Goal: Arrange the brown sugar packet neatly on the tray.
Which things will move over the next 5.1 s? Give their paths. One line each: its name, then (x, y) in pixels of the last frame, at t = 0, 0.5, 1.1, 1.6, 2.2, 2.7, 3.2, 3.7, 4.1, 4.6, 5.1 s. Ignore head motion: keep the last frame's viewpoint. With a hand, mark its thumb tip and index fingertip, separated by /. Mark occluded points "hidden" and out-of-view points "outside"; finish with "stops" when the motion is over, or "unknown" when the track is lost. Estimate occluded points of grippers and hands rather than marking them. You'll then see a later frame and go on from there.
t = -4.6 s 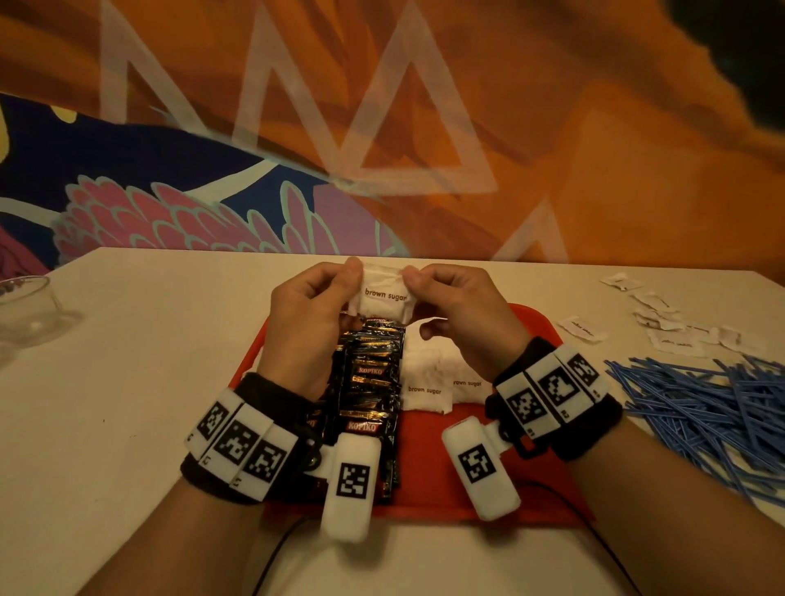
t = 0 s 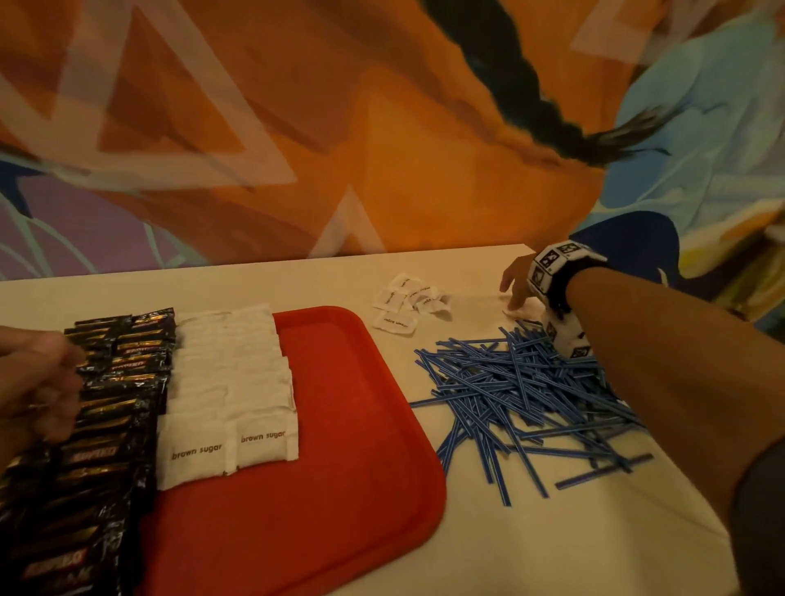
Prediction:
bunch of brown sugar packets: hidden (421, 303) (384, 310) (381, 262) (364, 297) (159, 295) (63, 352) (22, 360) (43, 380) outside outside
brown sugar packet: hidden hidden hidden hidden hidden hidden hidden hidden hidden (52, 313) (72, 312)

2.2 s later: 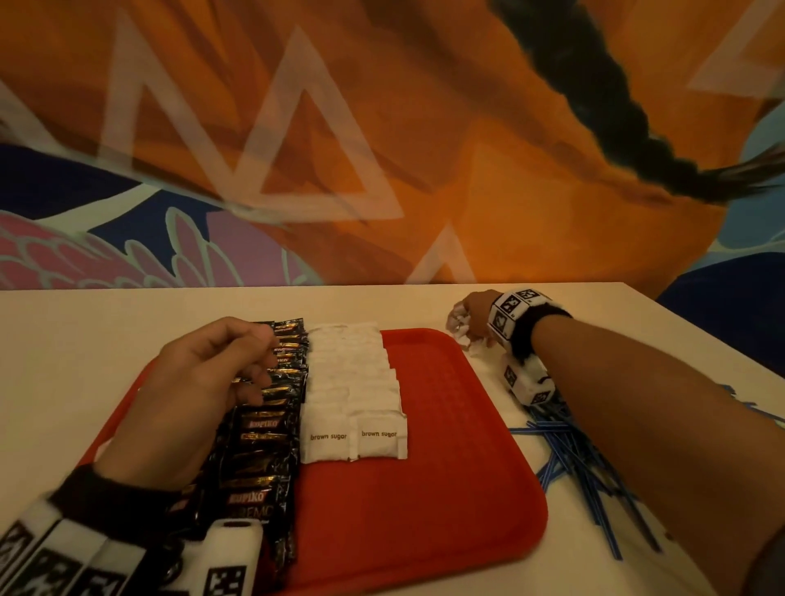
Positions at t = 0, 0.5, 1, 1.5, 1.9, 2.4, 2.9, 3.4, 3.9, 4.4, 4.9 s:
bunch of brown sugar packets: (460, 323) (327, 307) (265, 342) (247, 344) (254, 360) (231, 359) (230, 349) (231, 343) (233, 355) (235, 356) (247, 356)
brown sugar packet: hidden hidden hidden hidden hidden (302, 309) (309, 309) (303, 332) (331, 436) (330, 447) (329, 456)
left hand: (266, 336)/(281, 349) (269, 265)/(324, 288) (240, 286)/(305, 293) (250, 305)/(265, 298) (252, 307)/(286, 312) (255, 312)/(260, 308) (277, 317)/(274, 330) (288, 323)/(285, 331) (251, 301)/(254, 318) (254, 306)/(257, 320) (254, 305)/(267, 323)
right hand: (472, 336)/(453, 338) (336, 317)/(321, 315) (267, 368)/(238, 297) (255, 351)/(267, 321) (270, 368)/(272, 345) (293, 315)/(316, 302) (318, 301)/(346, 305) (313, 324)/(319, 327) (338, 439)/(344, 432) (327, 440)/(353, 429) (329, 454)/(330, 440)

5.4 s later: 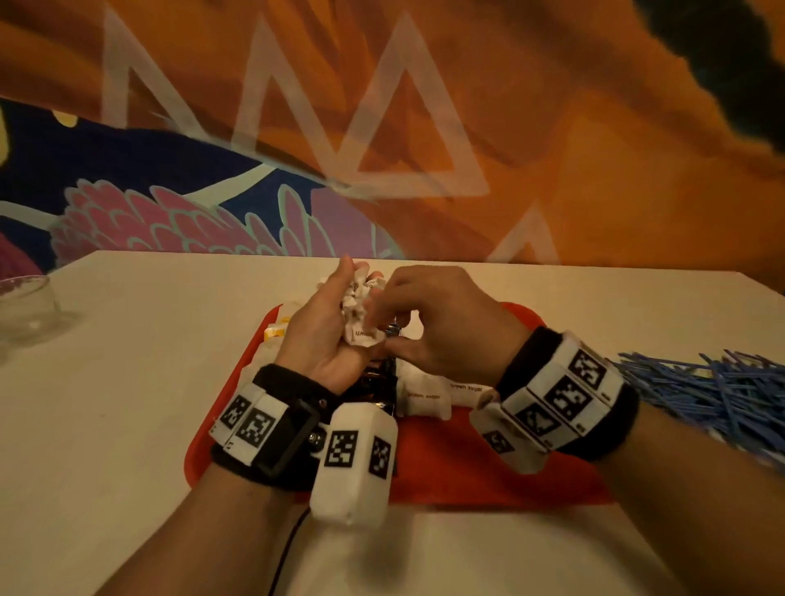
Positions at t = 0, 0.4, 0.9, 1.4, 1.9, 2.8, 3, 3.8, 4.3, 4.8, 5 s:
bunch of brown sugar packets: (362, 307) (353, 308) (363, 303) (352, 297) (357, 297) (359, 318) (358, 319) (362, 311) (361, 303) (374, 318) (369, 316)
brown sugar packet: hidden (396, 284) (408, 276) (396, 270) (413, 290) (469, 400) (469, 402) (467, 394) stops
left hand: (348, 257)/(376, 267) (347, 249)/(357, 276) (405, 282)/(404, 283) (389, 271)/(386, 277) (391, 269)/(397, 284) (372, 261)/(376, 282) (371, 261)/(375, 281) (352, 255)/(374, 274) (346, 259)/(382, 273) (391, 270)/(403, 285) (394, 286)/(398, 279)
right hand: (373, 347)/(371, 325) (406, 280)/(419, 280) (424, 265)/(427, 260) (430, 274)/(432, 265) (413, 289)/(416, 290) (462, 393)/(480, 378) (453, 387)/(468, 366) (376, 340)/(376, 321) (380, 316)/(386, 319) (422, 270)/(432, 260) (424, 275)/(437, 257)

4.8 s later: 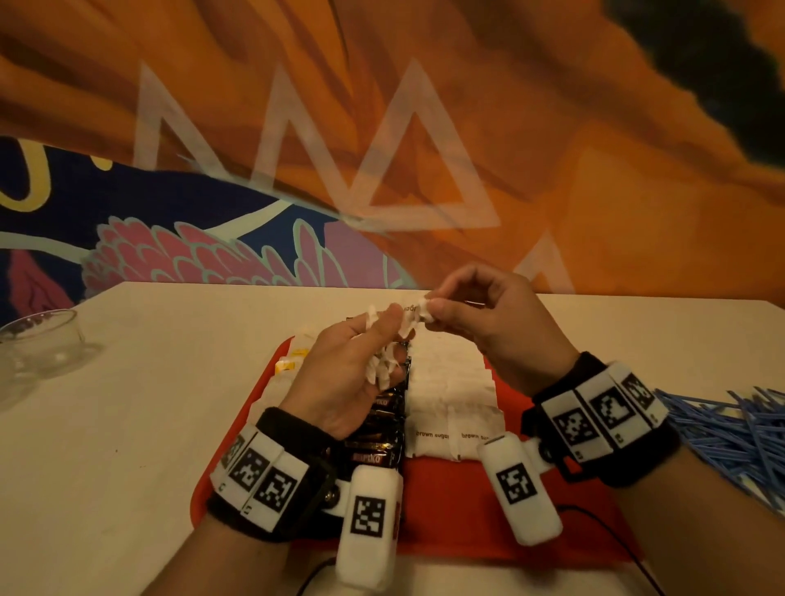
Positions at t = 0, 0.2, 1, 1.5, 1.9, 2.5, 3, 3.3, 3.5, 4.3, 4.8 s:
bunch of brown sugar packets: (381, 358) (377, 355) (368, 324) (368, 323) (366, 327) (359, 337) (357, 335) (358, 337) (358, 339) (384, 368) (379, 359)
brown sugar packet: (415, 315) (416, 317) (424, 323) (427, 318) (422, 351) (429, 448) (429, 457) stops
left hand: (398, 310)/(411, 324) (402, 324)/(406, 318) (408, 303)/(408, 313) (397, 309)/(401, 322) (406, 306)/(403, 328) (373, 296)/(383, 313) (373, 293)/(381, 311) (375, 297)/(383, 314) (375, 296)/(383, 315) (387, 294)/(418, 334) (422, 316)/(414, 310)
right hand: (429, 309)/(439, 300) (432, 314)/(444, 296) (416, 346)/(422, 327) (436, 299)/(434, 300) (433, 351)/(440, 346) (430, 446)/(445, 431) (426, 449)/(412, 443) (422, 445)/(404, 431) (432, 445)/(407, 448) (398, 337)/(402, 336) (429, 292)/(444, 301)

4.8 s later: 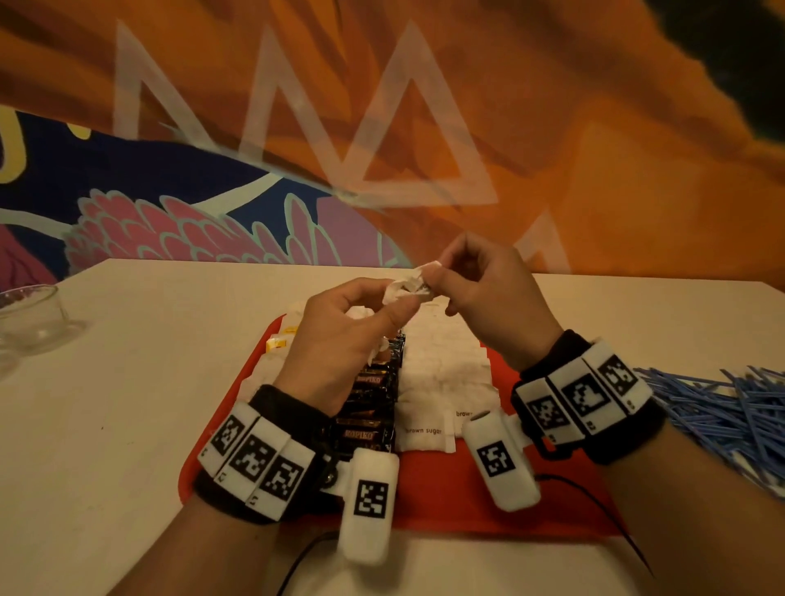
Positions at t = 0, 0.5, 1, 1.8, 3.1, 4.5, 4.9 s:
bunch of brown sugar packets: (372, 334) hidden hidden (357, 334) (365, 331) (361, 349) (361, 342)
brown sugar packet: (412, 286) (404, 288) (406, 298) (465, 413) (466, 428) stops
left hand: (417, 289)/(409, 284) (399, 288)/(397, 274) (396, 281)/(399, 283) (372, 273)/(383, 281) (355, 263)/(385, 288) (399, 298)/(397, 290) (390, 289)/(390, 294)
right hand: (424, 266)/(440, 275) (405, 294)/(412, 283) (422, 260)/(411, 288) (479, 415)/(482, 412) (414, 351)/(421, 339) (422, 303)/(423, 278) (416, 279)/(414, 294)

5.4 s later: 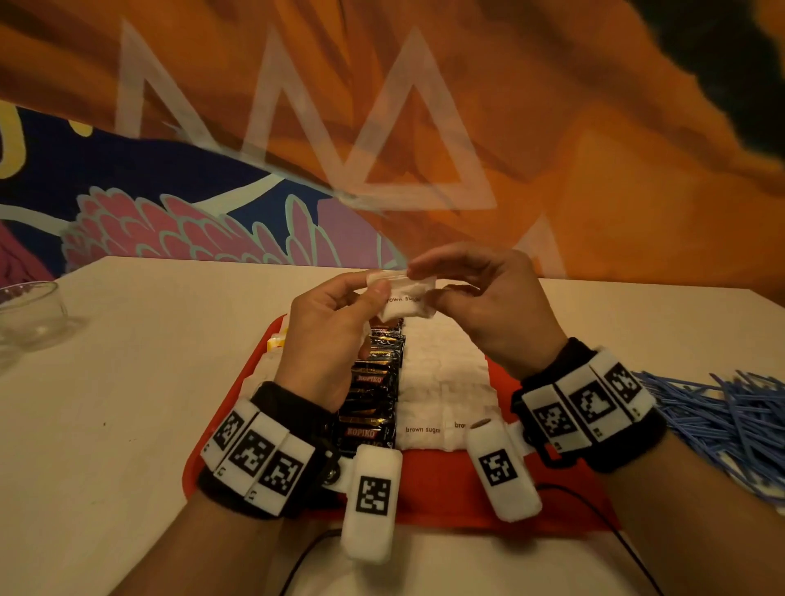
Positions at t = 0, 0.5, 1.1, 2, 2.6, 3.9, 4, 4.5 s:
brown sugar packet: (402, 296) (399, 295) (427, 433) (422, 450) (427, 445) stops
left hand: (380, 279)/(389, 274) (387, 282)/(389, 277) (367, 276)/(369, 275) (366, 277)/(378, 283) (367, 274)/(386, 279) (380, 272)/(395, 272) (382, 273)/(394, 273) (366, 270)/(379, 274)
right hand: (422, 294)/(413, 263) (412, 312)/(426, 299) (446, 435)/(449, 422) (405, 426)/(396, 410) (374, 333)/(374, 322) (409, 287)/(429, 281) (408, 283)/(427, 287) (403, 305)/(412, 286)

